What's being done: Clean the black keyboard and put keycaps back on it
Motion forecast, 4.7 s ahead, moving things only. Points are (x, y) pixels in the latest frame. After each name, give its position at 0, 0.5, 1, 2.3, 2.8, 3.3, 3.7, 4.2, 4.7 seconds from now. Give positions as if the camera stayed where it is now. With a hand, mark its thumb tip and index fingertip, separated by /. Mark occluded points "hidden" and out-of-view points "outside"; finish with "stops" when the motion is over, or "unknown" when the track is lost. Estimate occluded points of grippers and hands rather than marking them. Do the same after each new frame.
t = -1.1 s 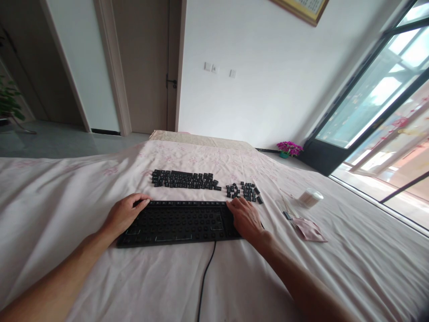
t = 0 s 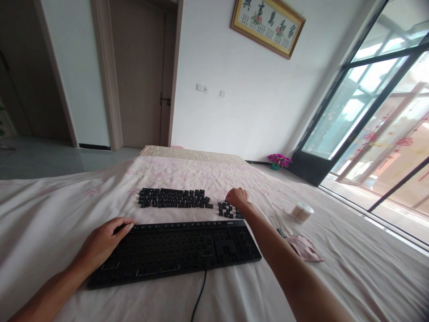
small black keycap: hidden hidden (202, 210) (172, 241) (174, 246) (227, 221) (226, 224) (225, 225) hidden
left hand: (133, 224)/(135, 225) (133, 224)/(135, 225) (140, 225)/(145, 217) (173, 245)/(170, 238) (174, 247)/(171, 243) (136, 220)/(136, 217) (129, 223)/(131, 219) stops
right hand: (230, 199)/(229, 199) (227, 197)/(226, 197) (204, 206)/(203, 207) (178, 243)/(171, 239) (177, 249)/(168, 246) (228, 219)/(226, 218) (227, 222)/(224, 220) (225, 222)/(223, 225) (227, 227)/(225, 231)

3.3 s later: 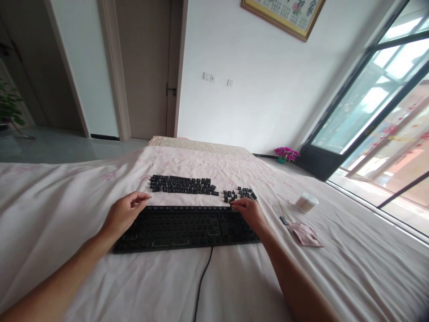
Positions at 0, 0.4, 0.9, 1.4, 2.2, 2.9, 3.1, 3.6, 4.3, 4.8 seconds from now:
right hand: (234, 205)/(231, 204) (232, 207)/(230, 206) (231, 207)/(228, 210) (233, 211)/(230, 215) (234, 191)/(230, 190) (226, 191)/(226, 190) (226, 191)/(225, 191) (226, 191)/(225, 192) (225, 211)/(222, 210) (223, 213)/(221, 213)

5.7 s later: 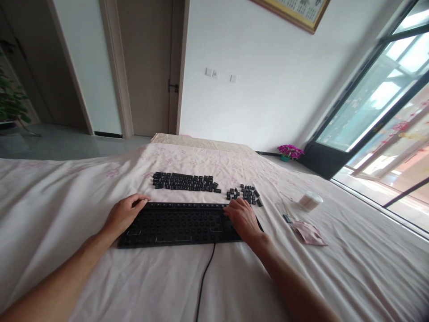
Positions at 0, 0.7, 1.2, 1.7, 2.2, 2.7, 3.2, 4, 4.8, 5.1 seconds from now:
small black keycap: hidden hidden hidden hidden hidden (230, 185) (231, 211) stops
right hand: (225, 212)/(225, 215) (229, 222)/(224, 218) (240, 188)/(235, 187) (234, 188)/(232, 189) (233, 188)/(232, 188) (230, 185)/(229, 185) (231, 211)/(229, 210) (230, 213)/(229, 214) (232, 211)/(229, 209) (231, 211)/(229, 210)

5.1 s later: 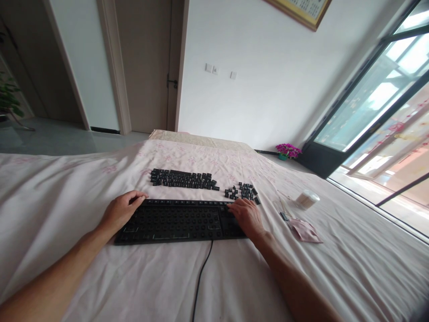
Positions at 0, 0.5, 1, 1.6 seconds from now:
right hand: (229, 209)/(227, 207) (229, 209)/(226, 209) (234, 216)/(225, 208) (241, 189)/(237, 189)

